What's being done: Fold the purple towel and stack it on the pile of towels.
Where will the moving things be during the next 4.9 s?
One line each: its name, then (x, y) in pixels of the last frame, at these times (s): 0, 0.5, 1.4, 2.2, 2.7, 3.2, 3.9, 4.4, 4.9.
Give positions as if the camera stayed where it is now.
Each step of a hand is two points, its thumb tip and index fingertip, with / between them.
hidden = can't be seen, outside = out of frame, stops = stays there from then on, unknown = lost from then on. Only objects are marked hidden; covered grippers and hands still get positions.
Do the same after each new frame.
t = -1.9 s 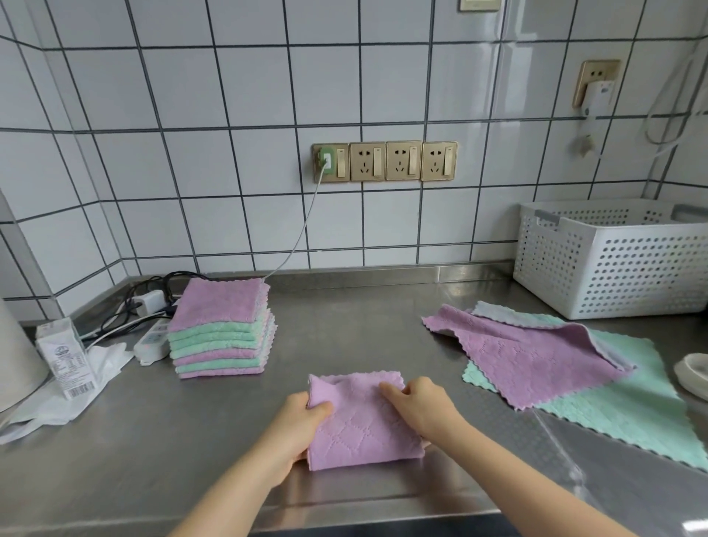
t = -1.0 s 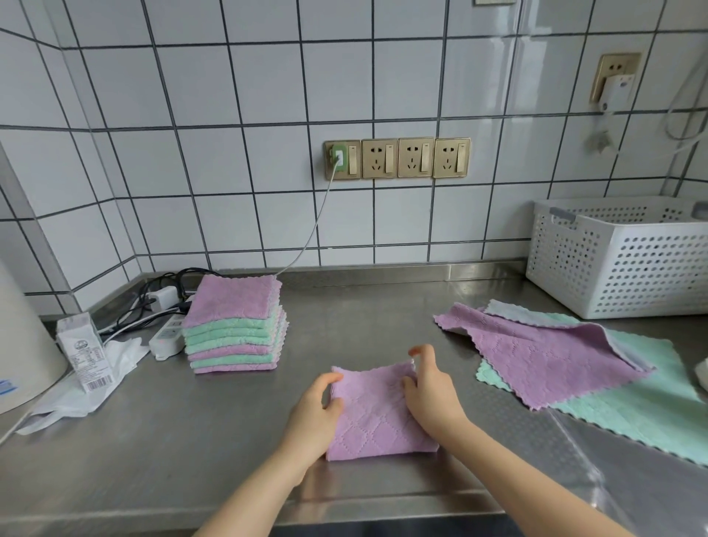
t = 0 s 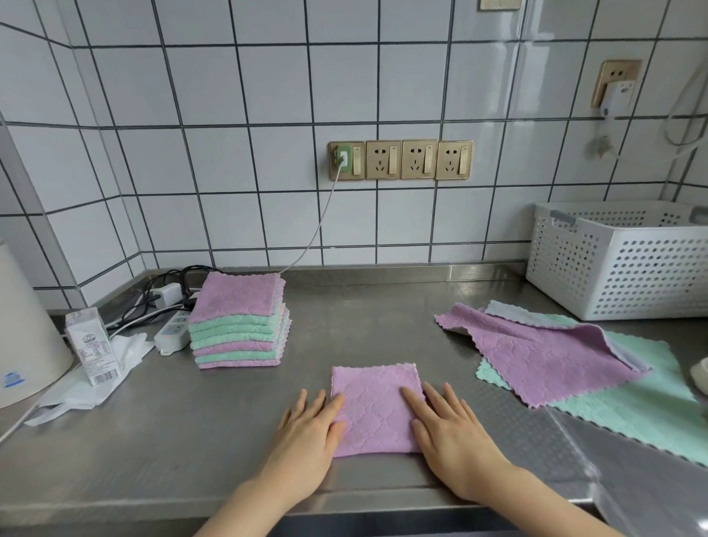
purple towel: (376, 410) (376, 406) (241, 293) (234, 287) stops
purple towel: (544, 357) (544, 357) (544, 357) (544, 357) (544, 357) (547, 348) (568, 344) (467, 321) (380, 393)
left hand: (349, 415)/(341, 390) (354, 406)/(331, 377) (214, 300)/(210, 284) (183, 299)/(191, 280) (374, 356)/(385, 344) (502, 382)/(512, 378) (490, 319)/(490, 337) (378, 277)/(383, 278) (307, 305)/(303, 307)
right hand: (418, 420)/(404, 379) (423, 419)/(406, 386) (274, 305)/(266, 286) (288, 302)/(280, 296) (471, 374)/(458, 367) (539, 434)/(551, 415) (574, 289)/(579, 293) (547, 260)/(546, 272) (470, 280)/(482, 297)

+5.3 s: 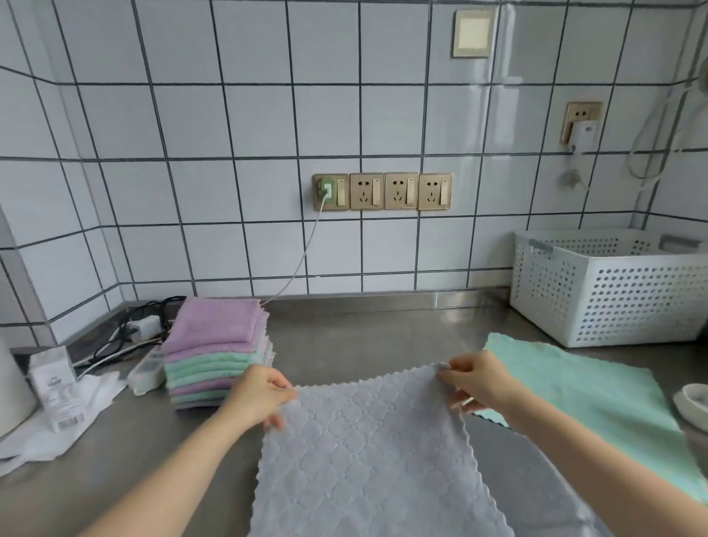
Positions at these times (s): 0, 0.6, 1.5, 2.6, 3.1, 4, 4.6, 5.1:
purple towel: (371, 460) (360, 429) (358, 416) (354, 416) (357, 421) (355, 417) (350, 415) (384, 457)
left hand: (292, 396)/(290, 399) (344, 439)/(346, 400) (325, 488)/(355, 476) (270, 400)/(258, 418) (270, 397)/(260, 412) (368, 494)/(359, 436) (347, 494)/(334, 441) (346, 451)/(375, 425)
right hand: (443, 375)/(451, 385) (390, 427)/(390, 407) (373, 513)/(376, 484) (439, 387)/(442, 405) (434, 382)/(433, 391) (379, 478)/(365, 464) (440, 450)/(444, 453) (408, 431)/(398, 445)

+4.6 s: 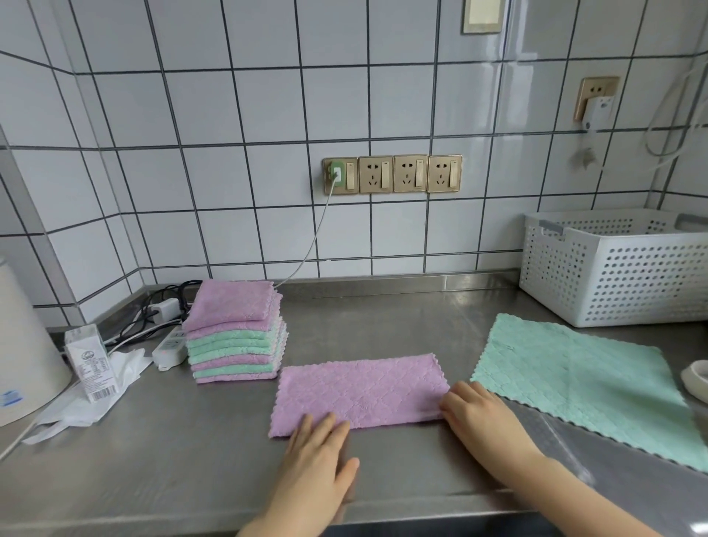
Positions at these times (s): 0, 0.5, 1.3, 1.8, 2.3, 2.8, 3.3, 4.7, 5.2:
purple towel: (361, 394) (399, 435) (390, 458) (368, 402) (366, 403) (365, 404) (365, 403) (325, 345) (225, 300)
left hand: (359, 456)/(346, 411) (357, 420)/(385, 397) (345, 480)/(369, 459) (338, 406)/(327, 423) (334, 398)/(325, 389) (328, 412)/(326, 383) (357, 422)/(348, 384) (299, 362)/(295, 336) (197, 308)/(194, 304)
right hand: (448, 420)/(451, 423) (416, 397)/(406, 410) (432, 464)/(409, 452) (396, 380)/(421, 391) (395, 369)/(403, 382) (402, 371)/(403, 377) (402, 370)/(405, 377) (352, 374)/(355, 325) (262, 302)/(244, 287)

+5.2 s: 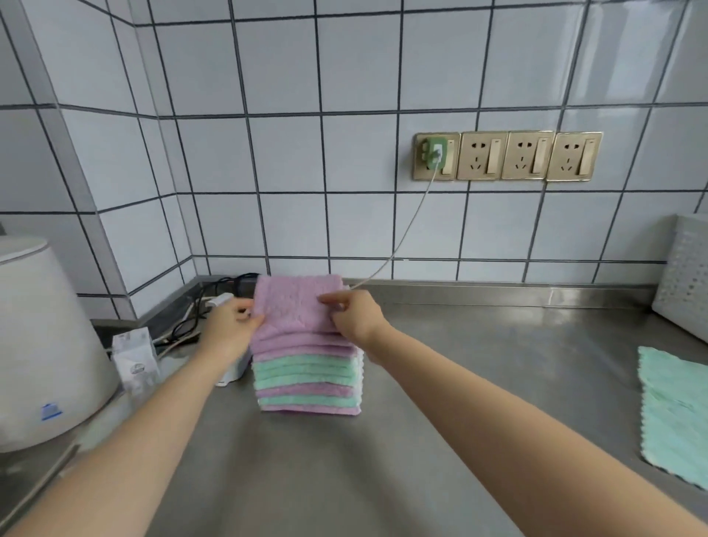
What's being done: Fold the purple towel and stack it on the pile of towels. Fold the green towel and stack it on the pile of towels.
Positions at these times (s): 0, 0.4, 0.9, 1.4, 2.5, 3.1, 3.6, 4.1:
green towel with pink underside: (677, 412) (677, 412) (677, 412) (677, 412) outside outside (570, 527) (562, 536)
left hand: (263, 314)/(258, 307) (269, 295)/(263, 281) (252, 315)/(258, 298) (471, 403)/(485, 395) (618, 464)/(669, 472) (471, 414)/(466, 424) (526, 536)/(510, 439) outside
right hand: (343, 314)/(320, 292) (352, 308)/(334, 294) (355, 318)/(342, 305) (642, 452)/(609, 442) outside outside (637, 497)/(598, 460) outside

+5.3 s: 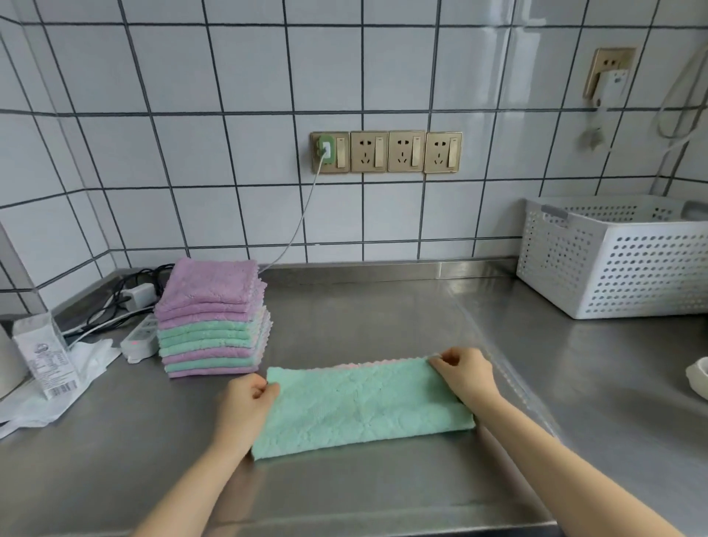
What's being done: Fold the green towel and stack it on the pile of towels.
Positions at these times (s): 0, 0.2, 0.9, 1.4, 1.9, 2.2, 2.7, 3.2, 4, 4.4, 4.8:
green towel with pink underside: (363, 405) (360, 401) (359, 401) (359, 403) (416, 442) (414, 458) (405, 460) (387, 423) (395, 418) (387, 417) (395, 420)
left hand: (275, 389)/(261, 405) (272, 378)/(267, 395) (366, 463)/(371, 421) (350, 457)/(340, 415) (397, 469)/(437, 449) (374, 462)/(418, 481) (351, 475)/(342, 496) (340, 425)/(337, 445) (345, 412)/(336, 426) (384, 425)/(381, 402) (356, 420)/(357, 386)
right hand: (434, 358)/(436, 367) (433, 350)/(436, 356) (415, 430)/(400, 417) (469, 434)/(460, 427) (459, 441)/(451, 445) (459, 480)/(433, 426) (437, 462)/(450, 489) (435, 399)/(448, 417) (448, 407)/(447, 406) (398, 430)/(393, 423) (444, 436)/(443, 391)

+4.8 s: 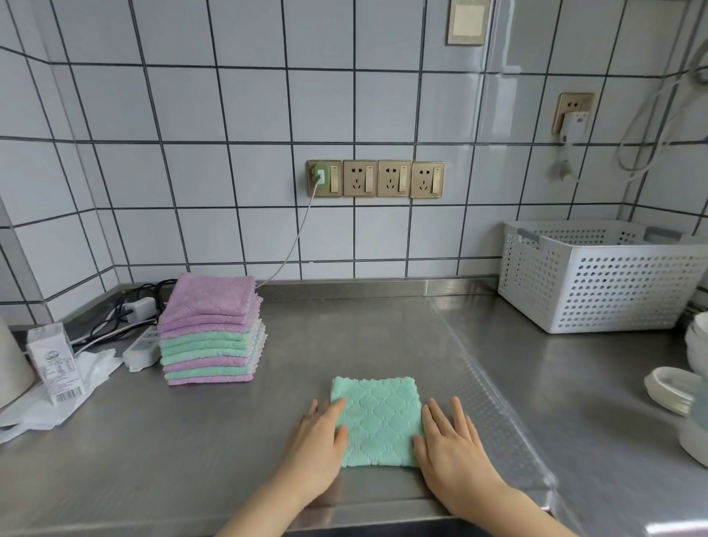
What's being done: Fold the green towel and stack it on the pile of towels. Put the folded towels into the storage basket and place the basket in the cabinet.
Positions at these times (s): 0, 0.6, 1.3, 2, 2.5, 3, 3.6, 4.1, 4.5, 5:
green towel with pink underside: (377, 421) (338, 382) (209, 291) (207, 290) (212, 287) (207, 242) hidden hidden hidden hidden
white perforated storage basket: (597, 276) (597, 276) (597, 276) (597, 276) (597, 276) (597, 276) (597, 276) (561, 339) (550, 347) (510, 355)
left hand: (343, 423)/(344, 392) (316, 390)/(318, 370) (188, 300)/(185, 301) (170, 292)/(173, 283) (181, 304)/(190, 295) (267, 234)/(271, 229) (514, 229)/(522, 225) (542, 238)/(537, 233) (531, 238)/(525, 233) (477, 223)/(472, 224)
right hand: (420, 435)/(424, 397) (381, 419)/(378, 356) (242, 298)/(234, 287) (244, 297)/(234, 291) (251, 298)/(240, 300) (366, 244)/(357, 250) (635, 214)/(627, 219) (672, 227)/(676, 226) (667, 242)/(668, 236) (627, 238)/(623, 240)

